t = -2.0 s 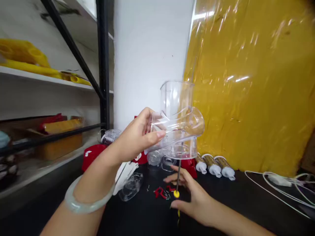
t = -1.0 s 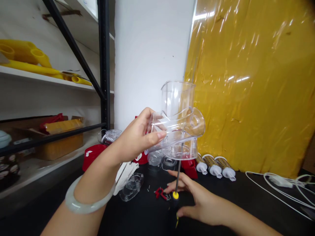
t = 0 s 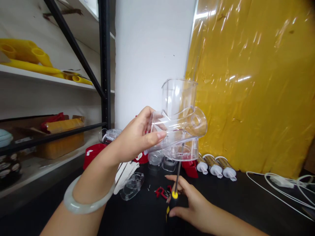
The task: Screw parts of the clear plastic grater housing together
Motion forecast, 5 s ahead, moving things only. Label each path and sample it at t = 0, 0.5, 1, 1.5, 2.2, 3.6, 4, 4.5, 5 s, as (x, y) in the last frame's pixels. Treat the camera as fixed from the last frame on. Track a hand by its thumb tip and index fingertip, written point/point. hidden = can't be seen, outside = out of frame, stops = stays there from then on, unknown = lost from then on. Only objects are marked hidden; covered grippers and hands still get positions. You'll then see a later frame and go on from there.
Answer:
clear plastic grater housing: (178, 125) (178, 125) (179, 126) (179, 125) (178, 125) (151, 157) (158, 112) (166, 119) (169, 123)
black and yellow screwdriver: (175, 195) (176, 194) (176, 195) (175, 195) (173, 195) (210, 180) (187, 186) (184, 189) (185, 191)
left hand: (169, 135)/(162, 122) (167, 135)/(161, 121) (168, 136)/(161, 122) (168, 135)/(161, 122) (168, 134)/(161, 123) (141, 165)/(140, 154) (145, 120)/(149, 113) (154, 125)/(155, 118) (159, 129)/(159, 120)
right hand: (167, 216)/(165, 179) (171, 211)/(167, 174) (172, 229)/(168, 174) (172, 221)/(166, 174) (170, 221)/(166, 174) (203, 196)/(204, 189) (182, 200)/(181, 193) (179, 206)/(178, 198) (179, 208)/(177, 199)

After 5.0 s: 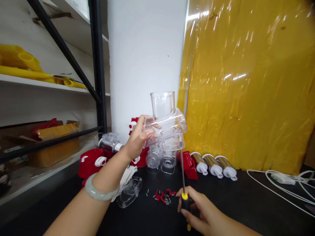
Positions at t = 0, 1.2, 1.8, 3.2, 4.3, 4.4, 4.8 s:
black and yellow screwdriver: (185, 195) (184, 200) (175, 192) (171, 191) (170, 192) stops
right hand: (178, 214)/(177, 205) (173, 222)/(181, 206) (169, 201)/(171, 196) (169, 202)/(164, 185) (168, 208)/(162, 178) (166, 208)/(163, 177) (166, 211)/(162, 176)

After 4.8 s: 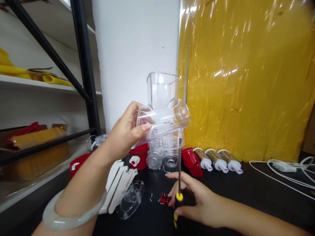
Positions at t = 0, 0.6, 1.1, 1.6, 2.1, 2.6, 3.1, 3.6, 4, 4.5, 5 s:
black and yellow screwdriver: (180, 196) (180, 196) (180, 197) (180, 198) (180, 200) (180, 200) (181, 200) (182, 201) (183, 201) stops
right hand: (175, 218)/(166, 177) outside/(171, 206) outside/(169, 196) outside/(163, 185) (181, 221)/(166, 186) (180, 231)/(168, 179) outside/(167, 177) (184, 224)/(165, 180) (184, 221)/(166, 180) (182, 225)/(168, 175) (181, 234)/(167, 180)

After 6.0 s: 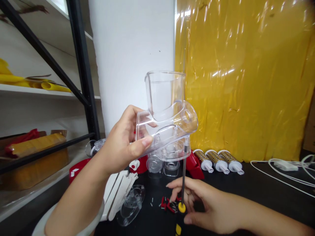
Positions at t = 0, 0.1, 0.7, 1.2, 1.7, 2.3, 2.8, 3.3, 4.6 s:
clear plastic grater housing: (166, 122) (166, 122) (114, 85) (137, 176) (148, 177) (154, 165) (164, 158) (161, 145) (158, 143)
black and yellow screwdriver: (182, 207) (182, 207) (181, 200) (237, 197) (239, 193) (241, 188) (211, 169) (200, 168) (184, 166)
left hand: (154, 138)/(148, 122) (154, 137)/(148, 123) (104, 114)/(107, 104) (129, 197)/(121, 178) (141, 193)/(131, 181) (140, 172)/(142, 171) (149, 157)/(163, 165) (168, 160)/(144, 153) (155, 140)/(152, 147)
right hand: (185, 231)/(168, 192) (186, 226)/(167, 189) (179, 215)/(166, 196) (239, 205)/(228, 201) unknown

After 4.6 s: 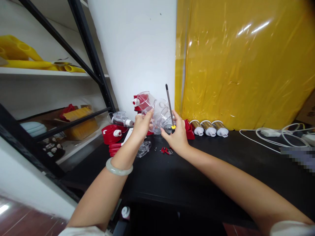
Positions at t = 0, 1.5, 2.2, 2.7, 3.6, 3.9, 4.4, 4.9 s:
left hand: (153, 108)/(152, 114) (162, 109)/(151, 112) (163, 109)/(150, 113) (164, 109)/(150, 113) (165, 109)/(151, 113) (166, 109)/(152, 113) (163, 110)/(152, 115) (164, 114)/(152, 117)
right hand: (163, 128)/(172, 109) (166, 127)/(176, 110) (167, 126)/(177, 110) (166, 127)/(176, 110) (168, 126)/(177, 109) (169, 126)/(177, 108) (170, 127)/(179, 107) (170, 128)/(181, 108)

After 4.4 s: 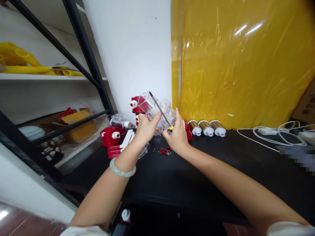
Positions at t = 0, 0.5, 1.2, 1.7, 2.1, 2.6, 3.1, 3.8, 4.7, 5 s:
clear plastic grater housing: (156, 113) (156, 114) (154, 116) (152, 117) (152, 120) (151, 121) (151, 122) (144, 112) (155, 114) (155, 114)
black and yellow screwdriver: (171, 127) (170, 128) (170, 129) (171, 130) (169, 132) (171, 135) (175, 129) (179, 126) (175, 129) (175, 130)
left hand: (160, 112)/(149, 117) (160, 115)/(149, 119) (157, 116)/(147, 121) (157, 120)/(147, 124) (155, 125)/(146, 127) (156, 128)/(146, 130) (160, 131)/(148, 132) (150, 124)/(135, 118) (157, 120)/(143, 119) (158, 121)/(144, 120)
right hand: (167, 128)/(175, 108) (167, 129)/(177, 109) (167, 129)/(175, 108) (167, 129)/(171, 109) (166, 132)/(170, 110) (166, 134)/(172, 112) (169, 126)/(173, 106) (166, 128)/(167, 114) (161, 132)/(169, 116) (164, 130)/(169, 116)

